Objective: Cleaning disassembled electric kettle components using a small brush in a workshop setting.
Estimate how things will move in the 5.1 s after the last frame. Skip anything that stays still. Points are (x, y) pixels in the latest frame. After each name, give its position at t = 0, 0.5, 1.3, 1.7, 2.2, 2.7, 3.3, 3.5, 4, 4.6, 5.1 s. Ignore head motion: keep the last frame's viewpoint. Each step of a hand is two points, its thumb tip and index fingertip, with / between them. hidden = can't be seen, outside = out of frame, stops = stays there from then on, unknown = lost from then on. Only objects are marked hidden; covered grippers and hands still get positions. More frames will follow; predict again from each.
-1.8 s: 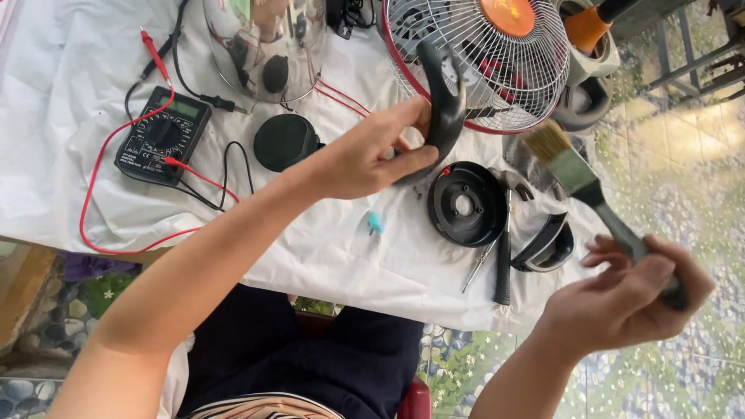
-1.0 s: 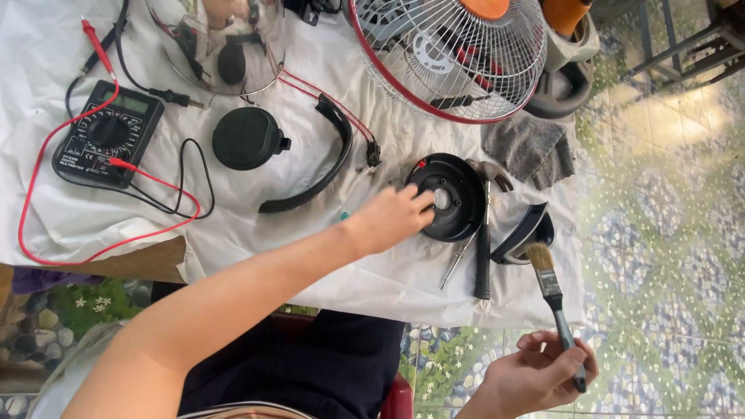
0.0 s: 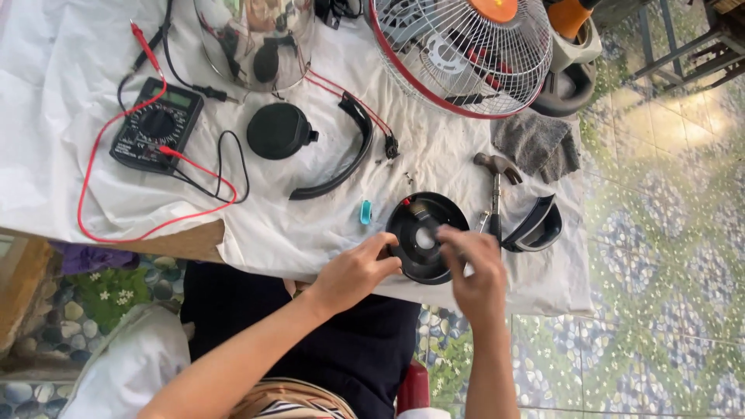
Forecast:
small paintbrush with dark handle: (438, 233) (442, 263) (453, 247) (479, 267) (473, 267) (458, 272) (487, 236) (482, 236) (478, 231) (445, 228) (443, 235)
left hand: (395, 264)/(406, 266) (393, 259)/(394, 253) (389, 263)/(392, 248) (390, 263)/(392, 248) (392, 263)/(402, 254) (390, 263)/(397, 257) (397, 256)/(397, 260) (398, 256)/(398, 260) (398, 256)/(399, 258) (392, 256)/(405, 257) (389, 254)/(406, 257)
right hand: (436, 252)/(432, 243) (455, 270)/(448, 261) (447, 263)/(445, 248) (490, 270)/(487, 265) (490, 273)/(479, 271) (488, 271)/(484, 265) (499, 250)/(493, 244) (487, 246)/(486, 240) (469, 241)/(466, 232) (464, 233)/(454, 229) (457, 236)/(447, 237)

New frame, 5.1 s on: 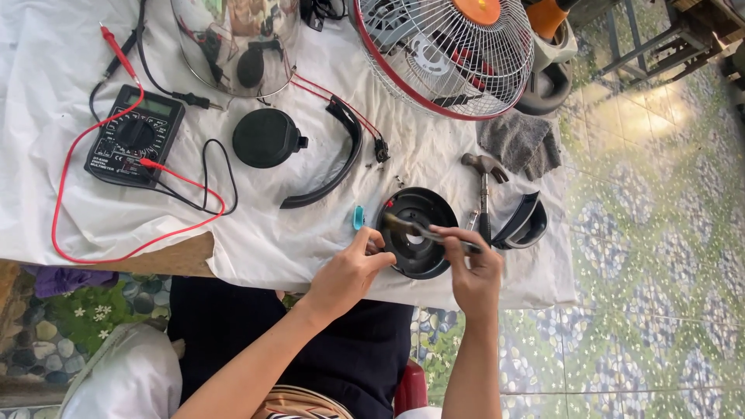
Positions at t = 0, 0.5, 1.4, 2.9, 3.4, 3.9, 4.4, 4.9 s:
small paintbrush with dark handle: (431, 235) (426, 248) (455, 256) (476, 232) (445, 226) (449, 249) (452, 252) (457, 250)
round black kettle base cover: (417, 233) (413, 231) (415, 232) (415, 228) (417, 225) (424, 229) (407, 219) (407, 219)
left hand: (378, 258)/(395, 260) (380, 256)/(383, 247) (387, 259)/(388, 261) (384, 256)/(394, 260) (386, 261)/(394, 259) (392, 269)/(403, 251) (384, 316)/(391, 299) (351, 292)/(344, 258)
right hand: (445, 236)/(435, 238) (452, 232)/(438, 241) (474, 234)/(463, 246) (489, 206)/(466, 233) (459, 219)/(458, 216) (457, 263)/(459, 250) (454, 275)/(455, 262) (475, 267)/(473, 261)

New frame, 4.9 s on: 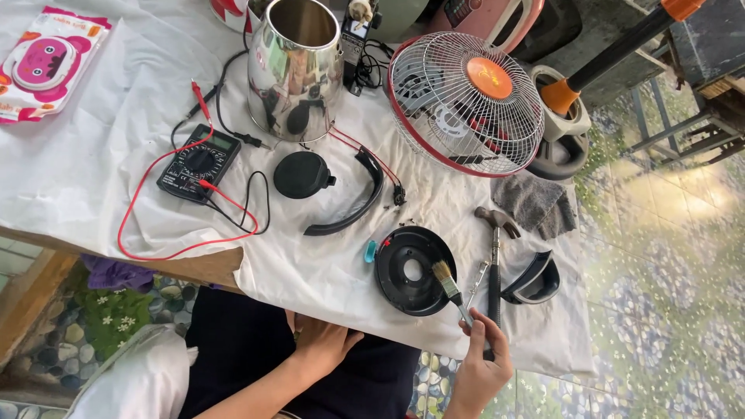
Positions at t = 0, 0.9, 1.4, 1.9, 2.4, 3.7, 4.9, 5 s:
small paintbrush with dark handle: (461, 306) (463, 306) (464, 306) (463, 305) (463, 311) (462, 306) (457, 295) (454, 292)
left hand: (357, 340)/(354, 304) (357, 344)/(348, 310) (353, 346)/(340, 314) (349, 366)/(340, 333) (317, 366)/(314, 332) (310, 403)/(321, 358) (353, 396)/(375, 341) (352, 398)/(378, 336)
right hand: (478, 326)/(476, 319) (477, 321)/(479, 314) (477, 320)/(481, 313) (477, 317)/(480, 311) (477, 322)/(481, 316) (479, 315)/(481, 313) (471, 319)/(477, 306) (457, 308)/(463, 294)

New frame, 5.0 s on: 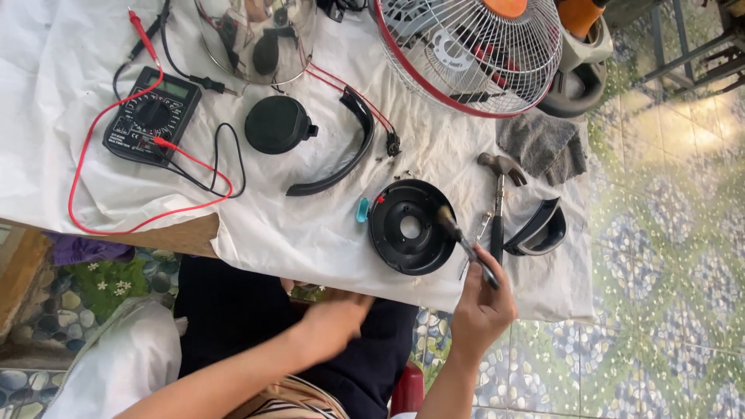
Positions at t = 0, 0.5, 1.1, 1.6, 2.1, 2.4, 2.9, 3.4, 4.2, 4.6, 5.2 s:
small paintbrush with dark handle: (467, 247) (414, 233) (432, 218) (424, 250) (442, 250) (447, 215) (412, 217) (445, 255) (437, 216) (420, 220) (435, 220)
left hand: (357, 348)/(382, 288) (375, 258)/(375, 240) (372, 243)/(371, 241) (365, 245)/(370, 232) (372, 251)/(368, 240) stops
right hand: (471, 264)/(478, 248) (430, 240)/(424, 229) (439, 229)/(430, 220) (440, 262)/(439, 254) (483, 245)/(469, 245) (465, 216)/(455, 212) (438, 217)/(427, 213) (456, 244)/(441, 253) (451, 230)/(444, 224) (442, 238)/(440, 223) (438, 249)/(435, 230)

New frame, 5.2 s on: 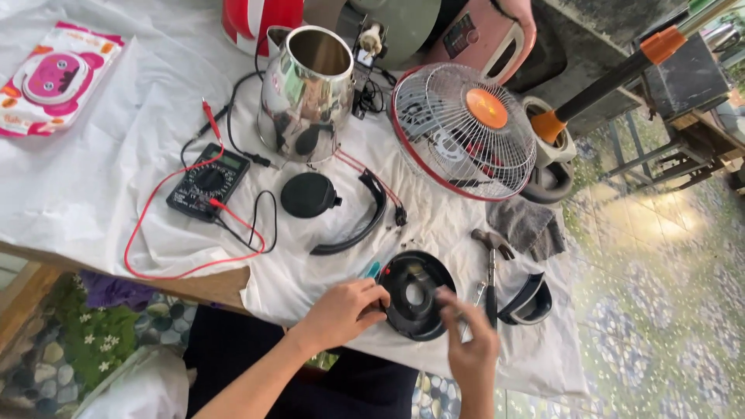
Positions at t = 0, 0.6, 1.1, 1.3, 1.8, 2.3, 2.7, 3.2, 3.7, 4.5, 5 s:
small paintbrush with dark handle: (438, 293) (449, 301) (468, 292) (470, 293) (463, 289) (453, 296) (452, 293) (436, 291) (457, 287) (438, 300) (429, 298)
right hand: (441, 319)/(438, 302) (453, 313)/(458, 300) (455, 303)/(465, 300) (458, 303)/(469, 298) (458, 311)/(468, 300) (447, 312)/(459, 303) (463, 307)/(471, 301) (441, 306)/(451, 299) (451, 302)/(460, 299) (452, 312)/(462, 307) (448, 313)/(459, 309)

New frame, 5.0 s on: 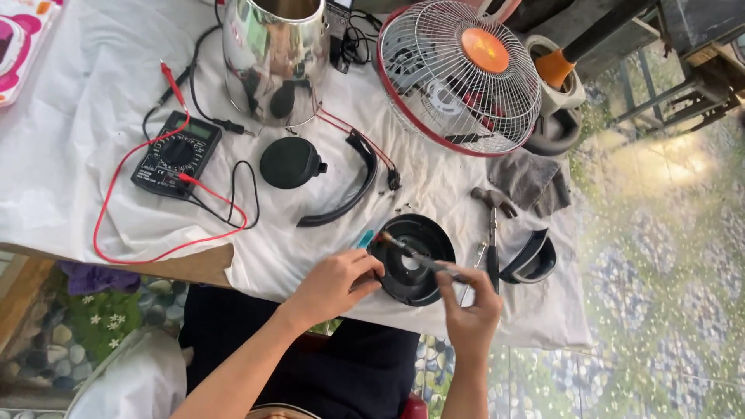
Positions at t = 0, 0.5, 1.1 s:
right hand: (445, 273)/(457, 268) (445, 273)/(457, 275) (429, 381)/(448, 414)

